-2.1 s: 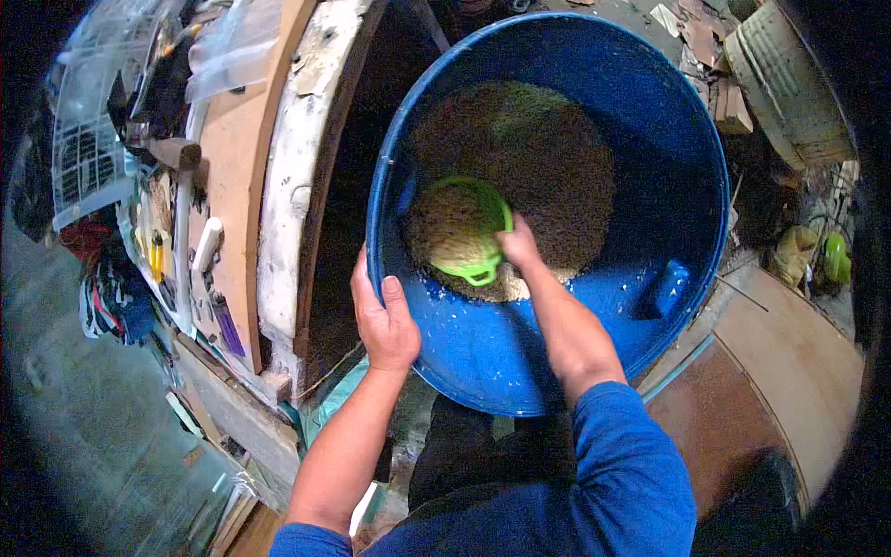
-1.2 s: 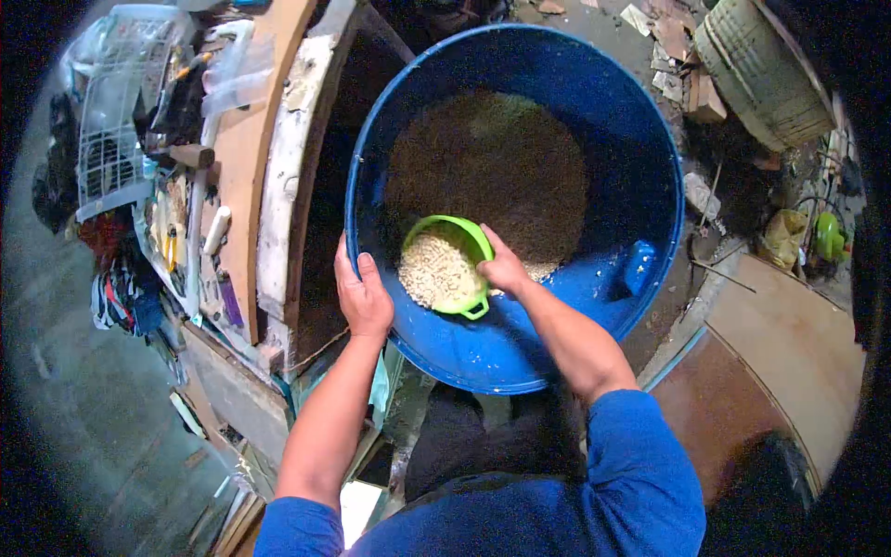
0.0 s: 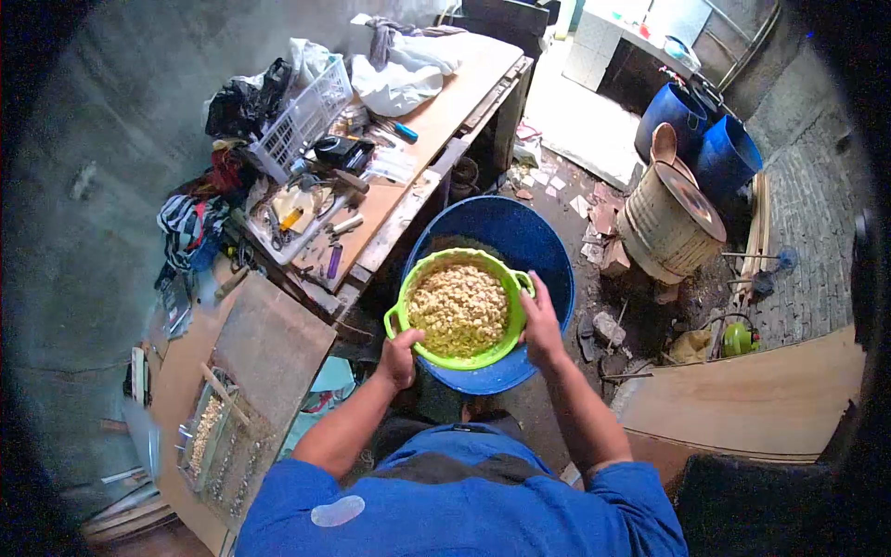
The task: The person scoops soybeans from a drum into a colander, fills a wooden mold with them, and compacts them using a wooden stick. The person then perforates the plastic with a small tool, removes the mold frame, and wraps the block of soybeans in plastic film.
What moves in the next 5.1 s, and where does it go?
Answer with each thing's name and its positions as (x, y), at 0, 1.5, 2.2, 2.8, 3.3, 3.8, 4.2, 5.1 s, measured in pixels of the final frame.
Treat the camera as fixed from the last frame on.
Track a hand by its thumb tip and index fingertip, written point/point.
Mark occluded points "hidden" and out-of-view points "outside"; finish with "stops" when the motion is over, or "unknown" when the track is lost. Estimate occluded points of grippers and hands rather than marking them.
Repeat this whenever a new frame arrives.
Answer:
green plastic colander: (461, 308) (386, 462) (299, 552) (244, 522) (209, 513) (199, 513) (197, 503) (203, 484)
large blue plastic drum: (494, 278) (484, 299) (457, 318) stops
left hand: (421, 333)/(426, 314) (359, 495)/(345, 469) outside (252, 552)/(247, 535) (214, 540)/(221, 519) (194, 529)/(200, 514) (190, 516)/(199, 505) (191, 495)/(204, 481)
right hand: (518, 293)/(530, 273) (537, 354)/(540, 347) (393, 491)/(389, 473) (266, 521)/(221, 464) (199, 507)/(184, 462) (196, 512)/(191, 465) (191, 501)/(187, 459) (192, 477)/(195, 437)

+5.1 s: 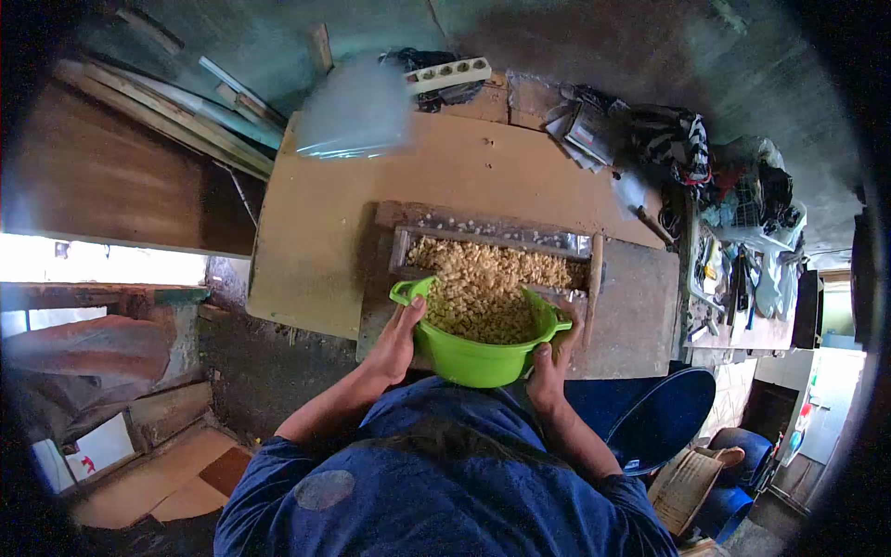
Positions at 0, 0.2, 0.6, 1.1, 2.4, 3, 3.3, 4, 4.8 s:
green plastic colander: (480, 329) (493, 328) (514, 327) (553, 329) (454, 315) (429, 314) (414, 326) (364, 342) (371, 334)
left hand: (411, 296)/(426, 290) (426, 297)/(445, 293) (453, 290)/(468, 286) (495, 297)/(511, 292) (383, 289)/(407, 282) (366, 286)/(393, 278) (358, 337)/(373, 299) (330, 378)/(312, 327) (333, 358)/(329, 326)
right hand: (538, 343)/(569, 300) (551, 347)/(584, 305) (571, 340)/(597, 301) (611, 343)/(634, 308) (505, 325)/(538, 285) (475, 333)/(517, 288) (474, 367)/(503, 311) (334, 331)/(350, 318) (379, 274)/(364, 289)

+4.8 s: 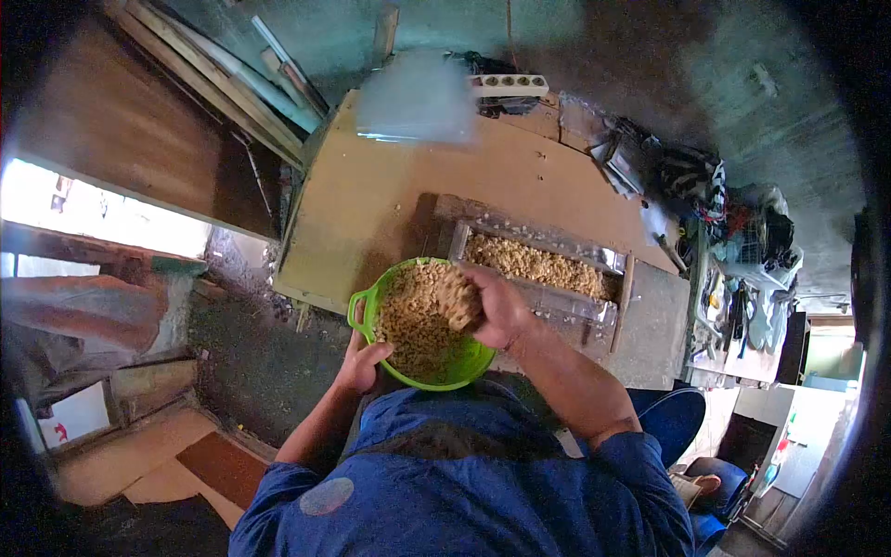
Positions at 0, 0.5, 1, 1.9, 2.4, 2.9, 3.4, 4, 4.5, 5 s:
left hand: (383, 345)/(382, 311) (369, 350)/(349, 304) (363, 353)/(347, 309) (379, 352)/(359, 304) (377, 352)/(357, 301) (378, 354)/(354, 299) (381, 350)/(361, 299) (386, 352)/(370, 294) (379, 352)/(356, 299) (375, 354)/(352, 299)
right hand: (458, 262)/(436, 275) (491, 237)/(489, 226) (491, 224)/(491, 220) (392, 361)/(389, 352) (479, 239)/(476, 248) (541, 247)/(539, 242) (524, 245)/(524, 239) (435, 352)/(425, 337) (485, 250)/(488, 240) (492, 237)/(487, 226)

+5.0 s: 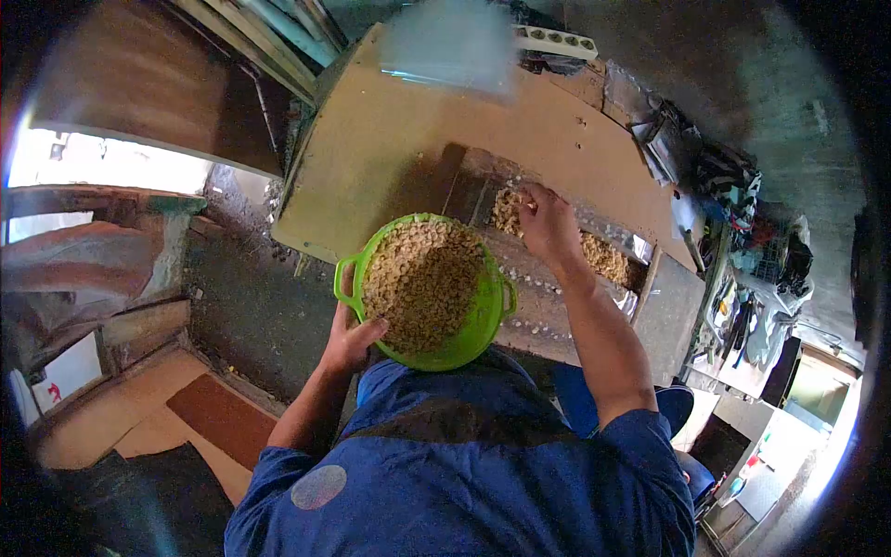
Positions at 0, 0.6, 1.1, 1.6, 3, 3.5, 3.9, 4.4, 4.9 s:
green plastic colander: (426, 292) (427, 292) (427, 295) (428, 295) (450, 303) stops
left hand: (384, 327)/(360, 259) (385, 320)/(357, 264) (385, 327)/(356, 270) (382, 326)/(353, 276) (401, 335)/(370, 272) (412, 334)/(390, 277) (397, 335)/(378, 281) (411, 333)/(389, 283) (411, 333)/(388, 279)
right hand: (524, 205)/(520, 191) (517, 211)/(510, 198) (503, 222)/(508, 201) (525, 229)/(529, 211) (573, 251)/(577, 234) (589, 258)/(593, 240) (601, 264)/(607, 249) (598, 263)/(595, 240) (570, 250)/(561, 228)

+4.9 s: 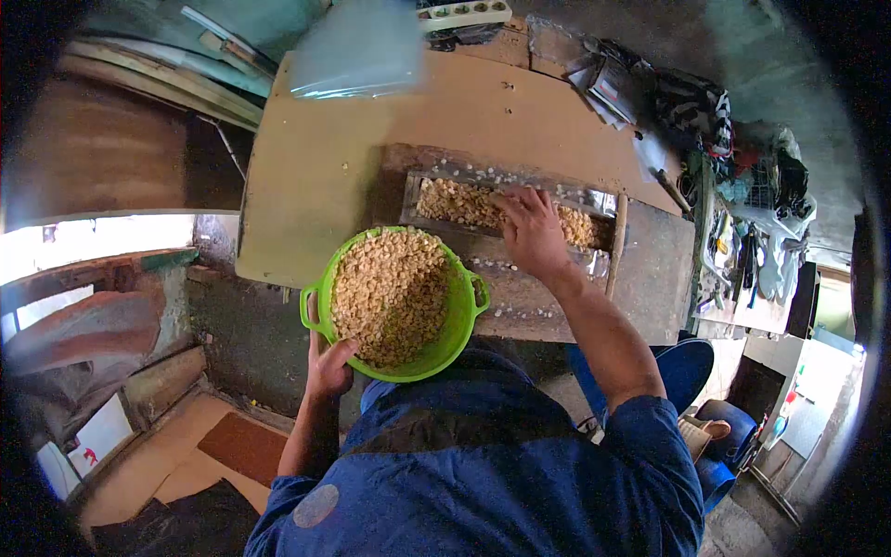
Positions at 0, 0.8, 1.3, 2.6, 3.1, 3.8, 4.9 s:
green plastic colander: (394, 304) (373, 302) (369, 301) (484, 318) (504, 310) (496, 311) (516, 314)
left hand: (350, 341)/(330, 292) (330, 340)/(306, 293) (325, 337)/(303, 294) (443, 352)/(422, 296) (461, 350)/(441, 289) (460, 355)/(426, 295) (490, 356)/(451, 299)
right hand: (513, 223)/(497, 201) (462, 201)/(444, 178) (468, 212)/(446, 194) (471, 356)/(454, 349) (546, 233)/(531, 230) (609, 221)/(606, 220) (493, 296)/(470, 295)

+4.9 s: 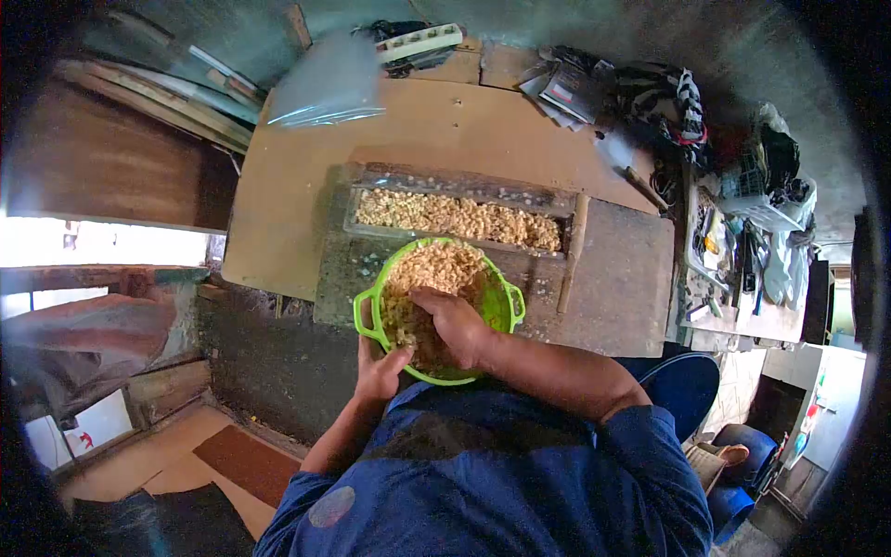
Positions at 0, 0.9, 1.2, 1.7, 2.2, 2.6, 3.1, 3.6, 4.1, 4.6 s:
green plastic colander: (439, 311) (422, 310) (421, 308) (421, 309) (421, 312) (422, 311) (424, 311) (436, 310) stops
left hand: (405, 349)/(377, 295) (386, 346)/(359, 299) (386, 343)/(359, 301) (387, 351)/(354, 301) (387, 352)/(353, 305) (384, 349)/(363, 298) (390, 347)/(353, 301) (401, 349)/(376, 298) (398, 346)/(373, 295) (396, 348)/(368, 296)
right hand: (408, 289)/(396, 292) (526, 216)/(527, 209) (517, 225)/(516, 209) (534, 237)/(533, 221) (563, 228)/(560, 220) (542, 248)/(535, 231) (577, 248)/(562, 233) (455, 318)/(442, 291) (423, 353)/(417, 341) (514, 222)/(508, 221)

